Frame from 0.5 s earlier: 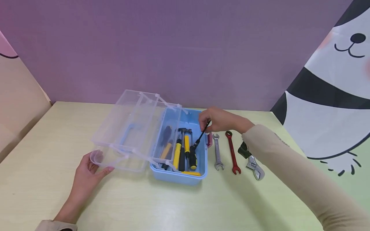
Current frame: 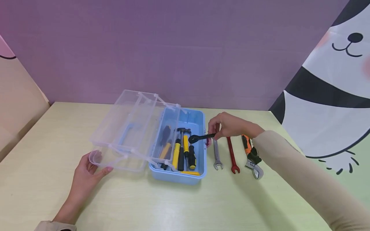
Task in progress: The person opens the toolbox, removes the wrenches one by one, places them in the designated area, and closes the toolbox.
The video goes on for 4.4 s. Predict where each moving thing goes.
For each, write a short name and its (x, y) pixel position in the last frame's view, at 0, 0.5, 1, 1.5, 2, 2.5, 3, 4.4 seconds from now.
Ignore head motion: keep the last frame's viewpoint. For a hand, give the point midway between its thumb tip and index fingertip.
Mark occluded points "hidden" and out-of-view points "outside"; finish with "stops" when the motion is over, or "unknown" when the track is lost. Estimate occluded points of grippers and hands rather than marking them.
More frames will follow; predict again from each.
black combination wrench: (213, 135) (222, 140) (230, 144) (236, 143) (245, 143) (254, 144) (261, 148) (263, 153)
right hand: (218, 138) (224, 141) (231, 142) (236, 140) (245, 138) (254, 140) (261, 143) (264, 150)

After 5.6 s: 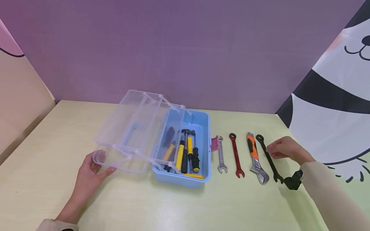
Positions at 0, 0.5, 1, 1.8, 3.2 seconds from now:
right hand: (269, 150) (259, 137) (242, 136) (222, 142) (216, 140)

